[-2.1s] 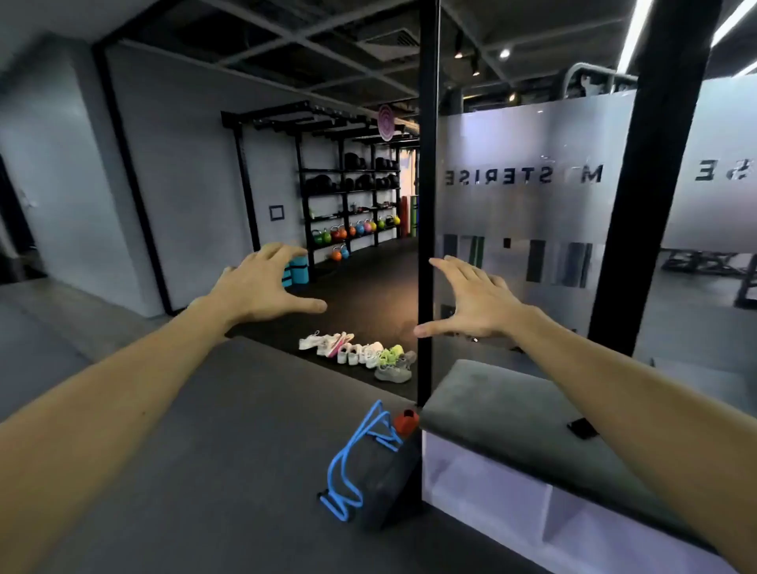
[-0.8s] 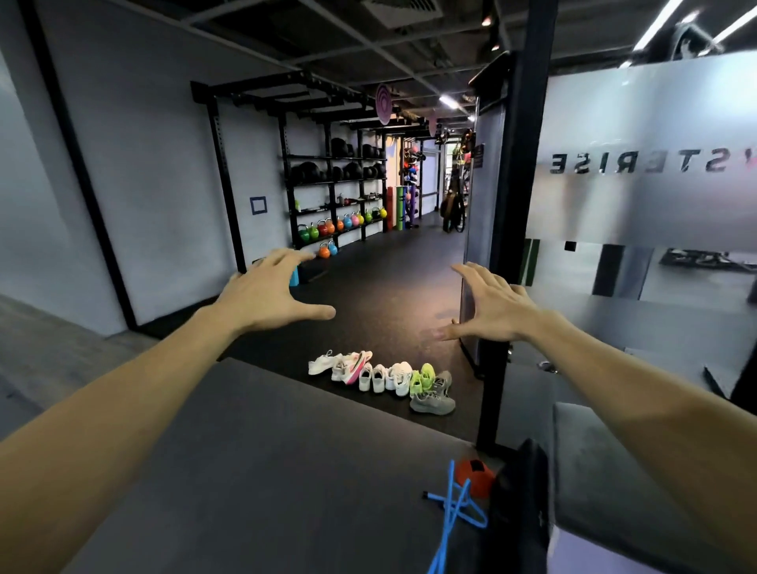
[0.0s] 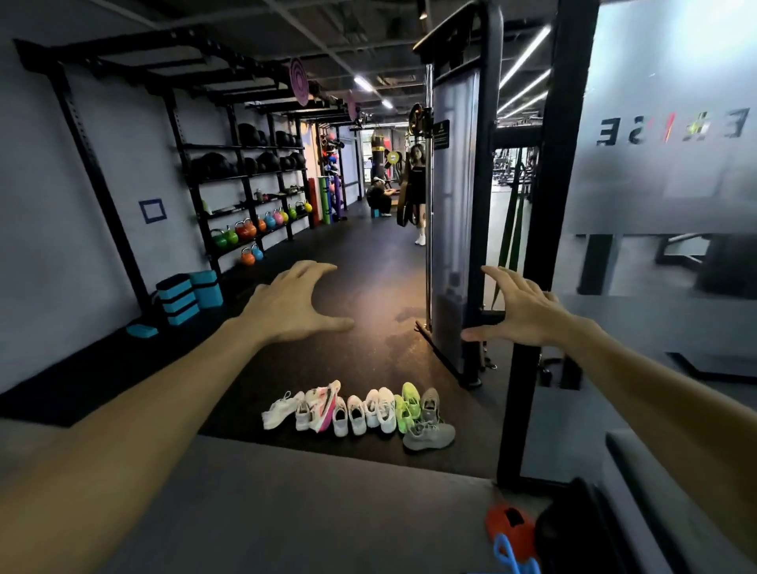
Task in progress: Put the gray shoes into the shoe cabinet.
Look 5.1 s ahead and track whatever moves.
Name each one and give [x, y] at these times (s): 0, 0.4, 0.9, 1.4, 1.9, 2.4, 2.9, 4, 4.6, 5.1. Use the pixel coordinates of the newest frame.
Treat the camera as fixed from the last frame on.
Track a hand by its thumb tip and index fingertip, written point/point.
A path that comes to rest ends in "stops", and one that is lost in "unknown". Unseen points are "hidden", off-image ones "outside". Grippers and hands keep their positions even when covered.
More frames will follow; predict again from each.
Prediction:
gray sneaker: [429, 406] [429, 406] [429, 406] [429, 406] [429, 406] [429, 406] [429, 406] [438, 412] [440, 352] [444, 249]
gray sneaker: [428, 437] [428, 437] [428, 437] [428, 437] [428, 437] [428, 437] [428, 437] [436, 433] [459, 373] [479, 267]
left hand: [355, 319]/[334, 262] [347, 263]/[336, 228] [363, 243]/[362, 220] [394, 232]/[394, 216] [414, 243]/[416, 232] [429, 316]/[436, 308] [423, 404]/[430, 398] [423, 418]/[423, 417] [431, 359]/[428, 357] [432, 264]/[428, 261]
right hand: [463, 335]/[482, 262] [423, 276]/[444, 231] [416, 258]/[440, 230] [436, 241]/[458, 221] [444, 253]/[465, 240] [447, 324]/[466, 320] [427, 407]/[441, 410] [417, 428]/[418, 427] [442, 371]/[444, 371] [458, 278]/[458, 274]

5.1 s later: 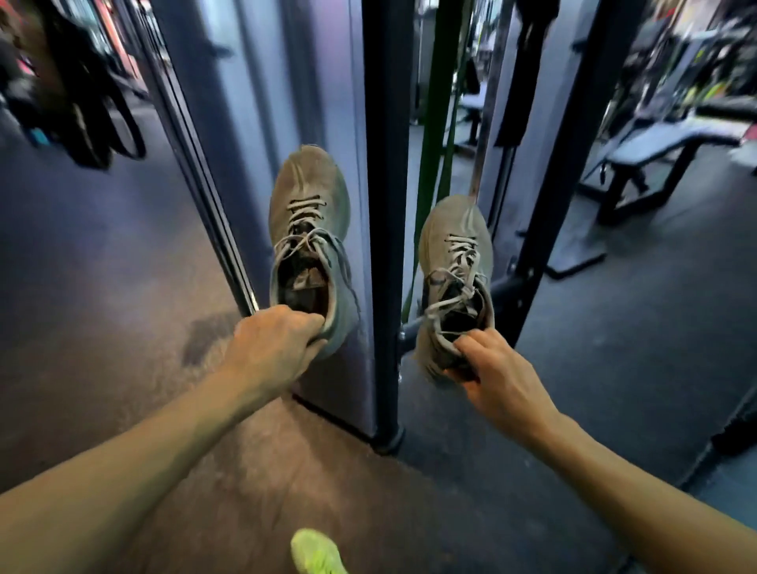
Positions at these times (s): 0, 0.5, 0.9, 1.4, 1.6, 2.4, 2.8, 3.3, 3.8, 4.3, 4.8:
gray sneaker: [309, 243] outside hidden hidden hidden hidden hidden hidden hidden hidden hidden
gray sneaker: [455, 282] outside hidden hidden hidden hidden hidden hidden hidden hidden hidden
left hand: [324, 344]/[307, 343] outside unknown
right hand: [455, 371]/[455, 360] outside unknown

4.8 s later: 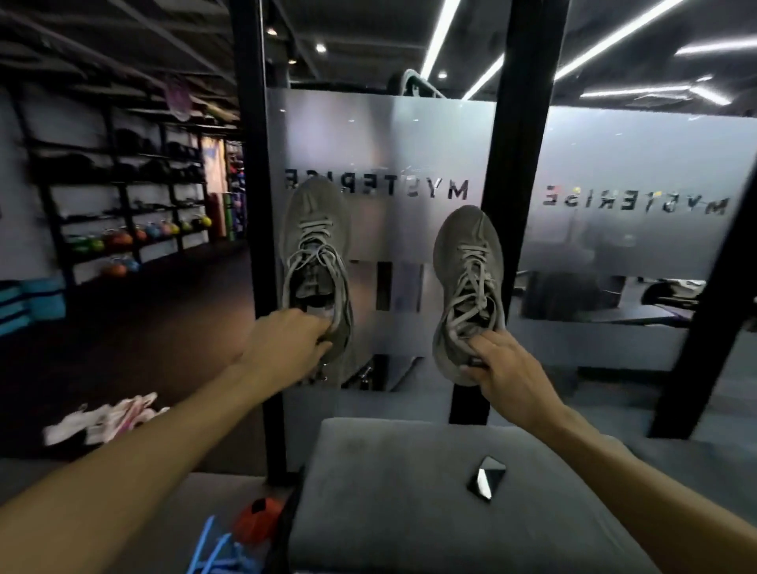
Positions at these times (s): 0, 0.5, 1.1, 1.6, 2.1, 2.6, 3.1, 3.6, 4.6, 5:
gray sneaker: [316, 264] [306, 334] [333, 427] [313, 526] outside outside outside outside outside outside
gray sneaker: [468, 290] [448, 334] [423, 408] [396, 491] outside outside outside outside outside outside
left hand: [334, 339]/[326, 333] [324, 399]/[314, 397] [342, 462]/[336, 456] [322, 552]/[314, 545] outside outside outside outside outside outside
right hand: [468, 367]/[466, 354] [448, 415]/[447, 406] [417, 462]/[421, 461] [391, 544]/[394, 540] outside outside outside outside outside outside

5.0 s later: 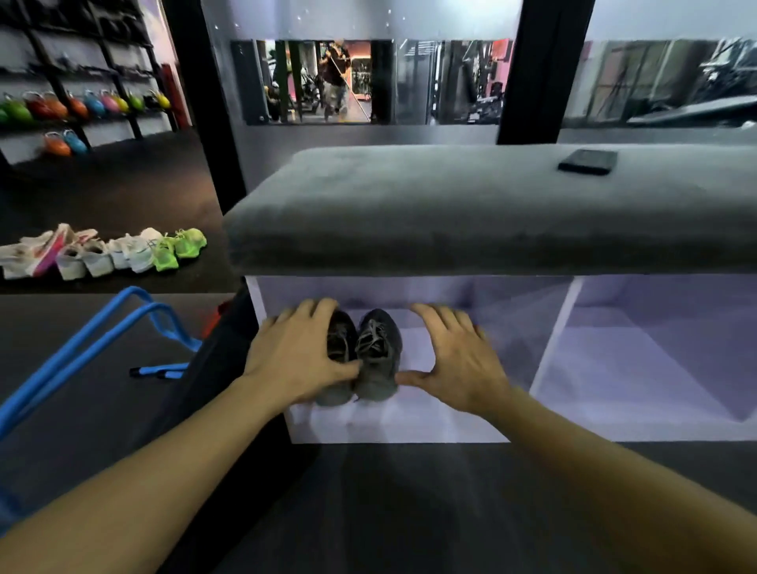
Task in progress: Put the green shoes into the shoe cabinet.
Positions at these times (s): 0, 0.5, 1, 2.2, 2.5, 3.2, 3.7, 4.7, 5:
left hand: [367, 360]/[341, 303] outside unknown
right hand: [393, 375]/[411, 302] outside unknown

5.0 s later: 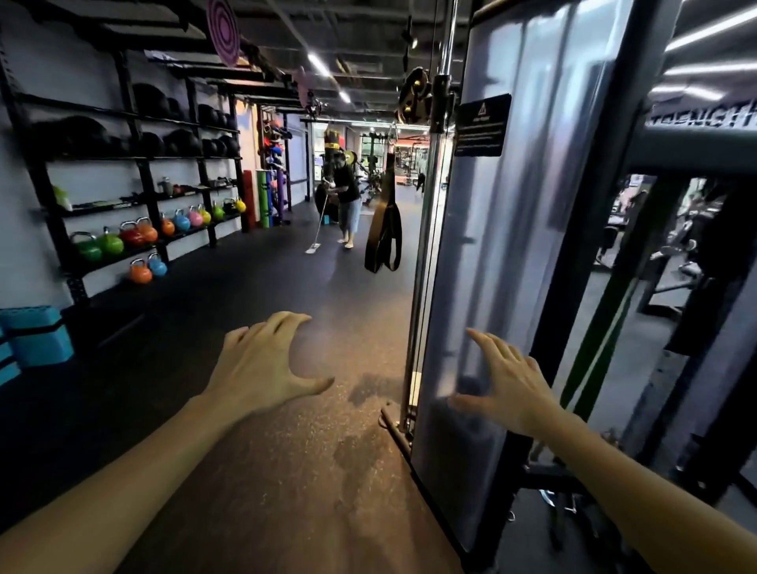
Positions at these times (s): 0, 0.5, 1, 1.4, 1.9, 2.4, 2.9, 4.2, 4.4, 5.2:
neon green sneaker: outside outside outside outside outside outside [355, 527] [364, 159] [412, 162] hidden
neon green sneaker: outside outside outside outside outside outside [399, 505] [515, 175] [605, 181] hidden
left hand: [340, 378]/[314, 313] [353, 408]/[336, 371] [367, 569]/[352, 537] outside outside outside outside [387, 313]/[374, 315] [460, 391]/[433, 393] unknown
right hand: [445, 395]/[470, 321] [401, 418]/[413, 373] [388, 570]/[395, 526] outside outside outside [411, 565]/[408, 559] [547, 328]/[529, 320] [684, 413]/[664, 404] unknown

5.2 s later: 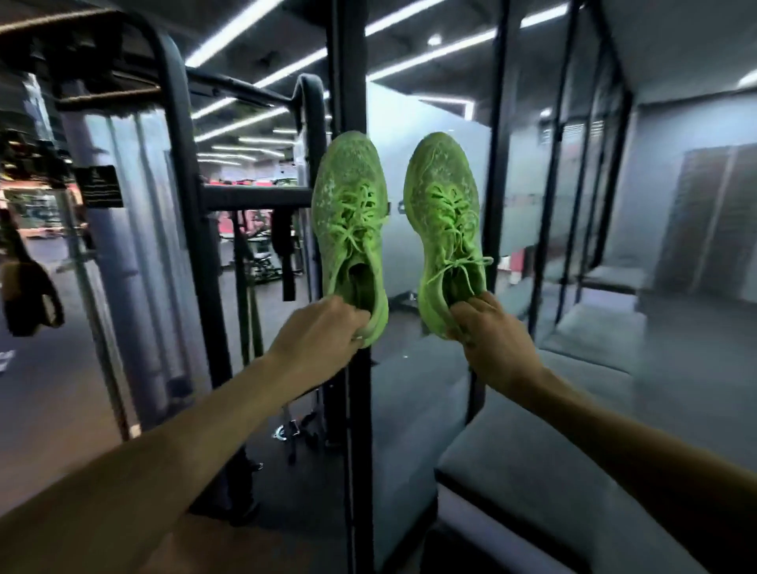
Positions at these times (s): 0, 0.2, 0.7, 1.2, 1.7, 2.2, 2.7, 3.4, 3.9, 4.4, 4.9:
neon green sneaker: [351, 231] [528, 225] outside outside outside outside outside [750, 238] outside [692, 318] [644, 383]
neon green sneaker: [446, 231] [665, 234] hidden hidden outside outside outside [737, 235] outside [674, 301] [635, 356]
left hand: [361, 336]/[351, 338] [542, 352]/[527, 346] outside outside outside outside outside outside outside [731, 366]/[748, 365] [682, 428]/[694, 431]
right hand: [468, 333]/[457, 328] [694, 371]/[670, 359] unknown

